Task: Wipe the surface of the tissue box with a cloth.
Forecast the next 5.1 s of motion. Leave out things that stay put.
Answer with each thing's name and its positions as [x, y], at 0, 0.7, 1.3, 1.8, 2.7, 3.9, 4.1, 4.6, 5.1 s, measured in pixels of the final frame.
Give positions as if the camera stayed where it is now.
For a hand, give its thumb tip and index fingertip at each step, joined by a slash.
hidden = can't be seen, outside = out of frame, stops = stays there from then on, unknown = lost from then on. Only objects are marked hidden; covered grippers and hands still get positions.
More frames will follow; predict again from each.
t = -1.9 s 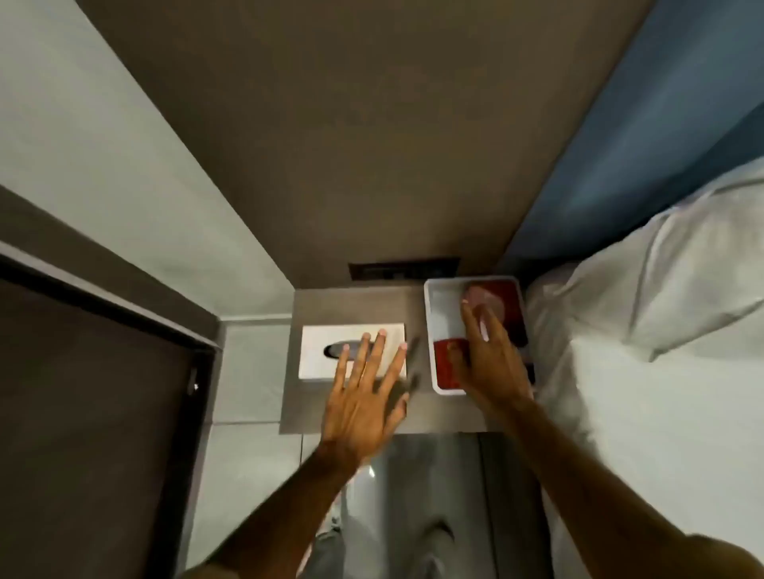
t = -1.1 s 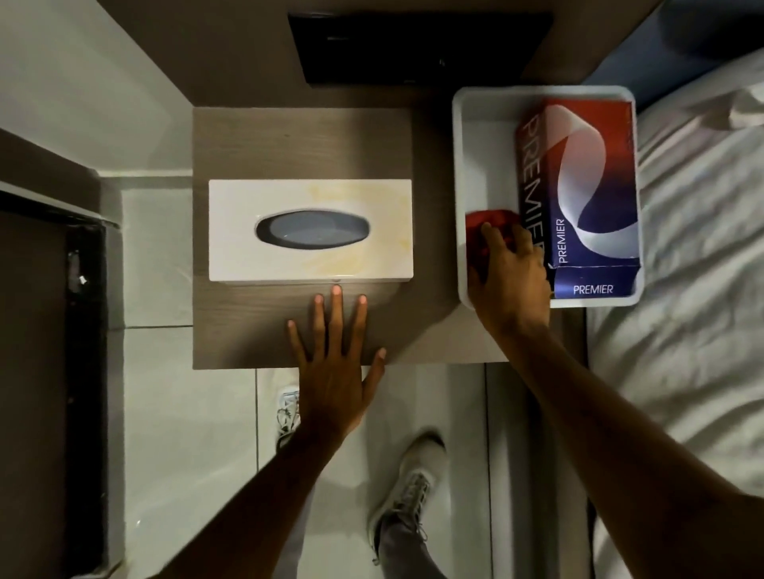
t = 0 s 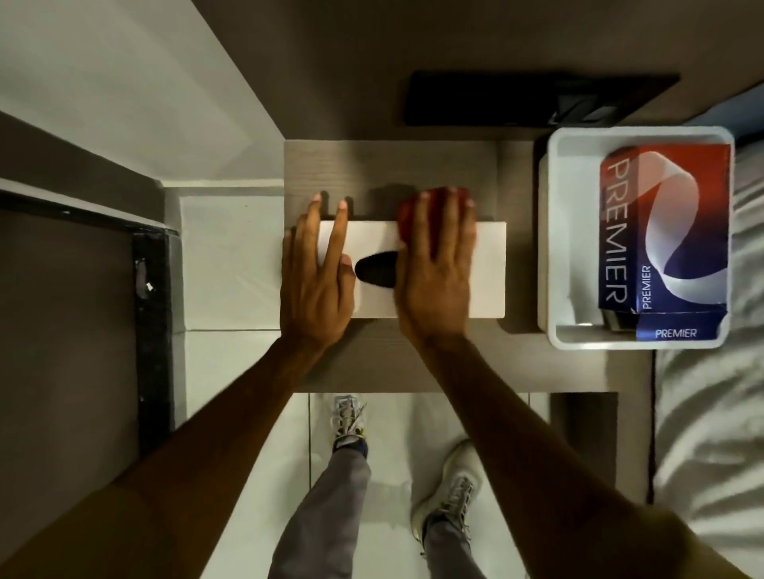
red cloth: [431, 215] [418, 225] [447, 279] [439, 283] [418, 292] [486, 252] [412, 275] [409, 280] [434, 290]
right hand: [403, 246]/[431, 200] [417, 273]/[421, 208] [432, 319]/[447, 260] [421, 325]/[433, 266] [418, 339]/[412, 281] [467, 280]/[489, 230] [389, 314]/[405, 263] [408, 329]/[405, 275] [453, 342]/[436, 283]

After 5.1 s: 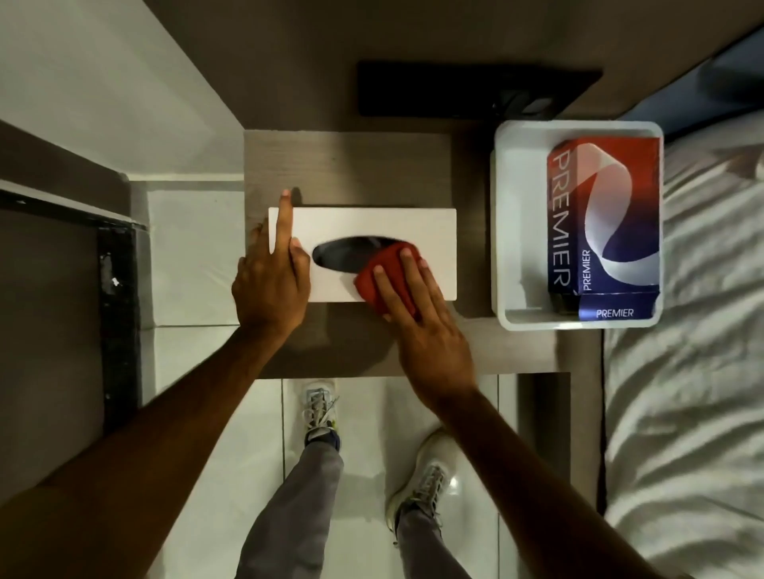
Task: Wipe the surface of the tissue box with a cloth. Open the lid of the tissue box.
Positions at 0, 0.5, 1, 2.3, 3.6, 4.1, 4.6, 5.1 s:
red cloth: [389, 275] [403, 267] [389, 209] [525, 256] [533, 277] stops
white tissue box lid with oval slot: [363, 254] [363, 254] [363, 254] [363, 254] [368, 253] [370, 249] [369, 345] [360, 332]
left hand: [294, 237]/[283, 195] [296, 237]/[286, 195] [298, 239]/[287, 195] [323, 250]/[270, 244] [322, 244]/[275, 238] [324, 241]/[280, 230] [320, 342]/[285, 328] [317, 325]/[275, 315]
right hand: [409, 325]/[388, 267] [412, 317]/[405, 255] [391, 260]/[387, 194] [499, 266]/[505, 249] [410, 248]/[454, 244] [413, 241]/[457, 228] [417, 339]/[451, 328] [419, 331]/[467, 300]

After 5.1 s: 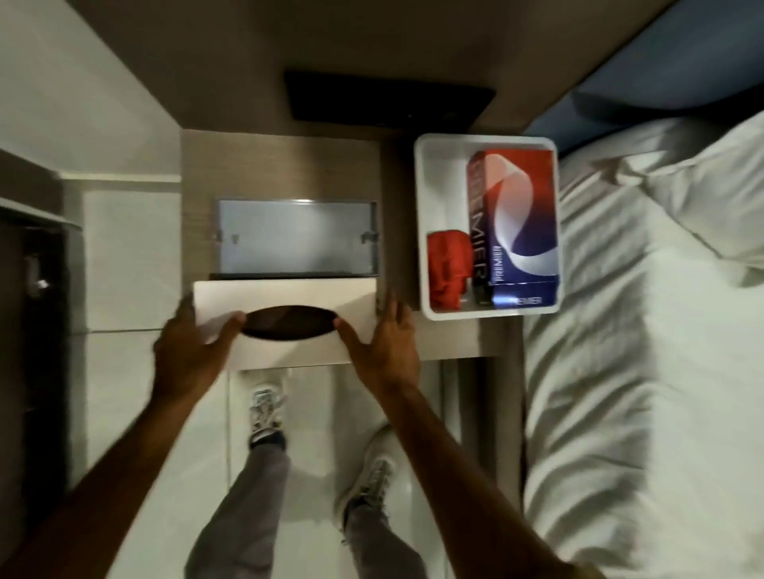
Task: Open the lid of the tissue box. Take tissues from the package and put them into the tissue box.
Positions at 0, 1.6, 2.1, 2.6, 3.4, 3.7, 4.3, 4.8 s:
red and blue Premier tissue package: [516, 227] [520, 222] [530, 216] [539, 210] [504, 216] stops
stack of white tissues: hidden [573, 252] [553, 244] [534, 238] [576, 322] [427, 285] [301, 256] [284, 241]
left hand: [242, 314]/[201, 308] [534, 250]/[547, 200] unknown
right hand: [339, 317]/[386, 290] [607, 229]/[621, 199] unknown

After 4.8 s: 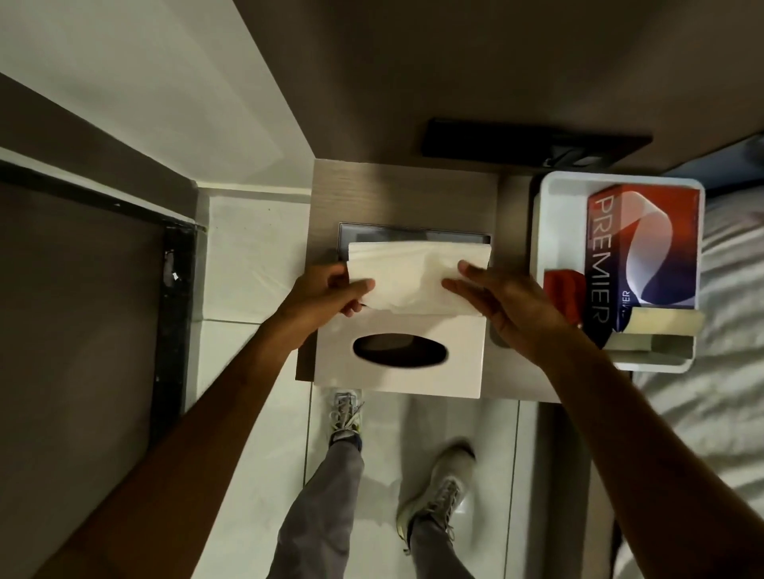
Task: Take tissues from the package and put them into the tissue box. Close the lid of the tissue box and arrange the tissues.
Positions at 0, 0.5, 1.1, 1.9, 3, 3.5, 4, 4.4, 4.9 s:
white tissue box lid with oval slot: [400, 350] [400, 350] [401, 350] [419, 267] [419, 259] [417, 258] [421, 262] [419, 268] [417, 269]
left hand: [373, 285]/[370, 282] [366, 258]/[356, 263] [345, 327]/[322, 324] [374, 251]/[332, 236] [377, 250]/[334, 237] [377, 248]/[334, 234] [381, 251]/[339, 234] [378, 259]/[337, 242] [381, 259]/[337, 241]
right hand: [464, 270]/[463, 268] [458, 266]/[473, 260] [460, 337]/[481, 333] [460, 266]/[500, 257] [459, 256]/[498, 244] [456, 255]/[500, 249] [459, 265]/[506, 253] [458, 266]/[500, 255] [454, 268]/[496, 255]

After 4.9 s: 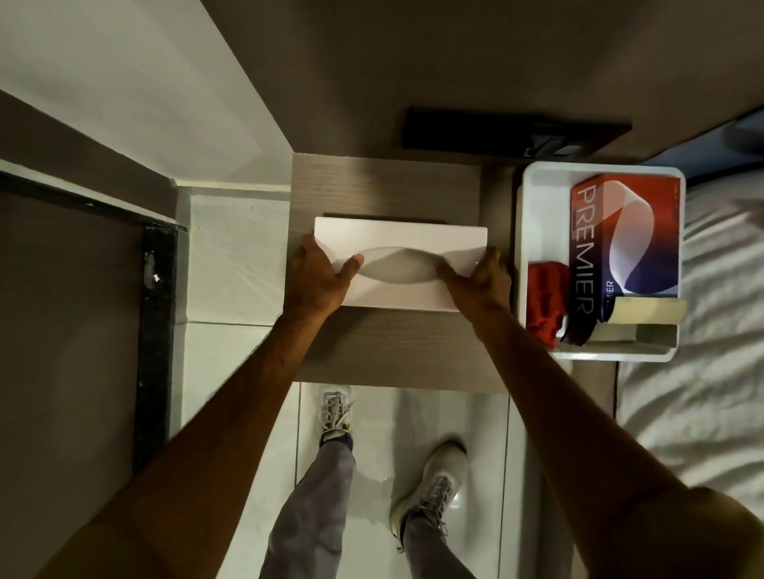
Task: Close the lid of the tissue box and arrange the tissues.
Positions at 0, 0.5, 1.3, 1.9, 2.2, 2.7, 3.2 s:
stack of white tissues: [400, 265] [400, 265] [383, 266] [389, 267] [389, 264] [390, 264] [397, 264]
left hand: [363, 255]/[318, 237] [350, 256]/[309, 232] [358, 280]/[331, 236] [358, 283]/[333, 240] [359, 285]/[334, 238] [357, 284]/[332, 237] [352, 287]/[332, 245]
right hand: [437, 262]/[480, 249] [436, 253]/[489, 220] [398, 275]/[400, 253] [407, 263]/[413, 257] [409, 250]/[413, 244] [411, 252]/[419, 229] [451, 298]/[472, 267]

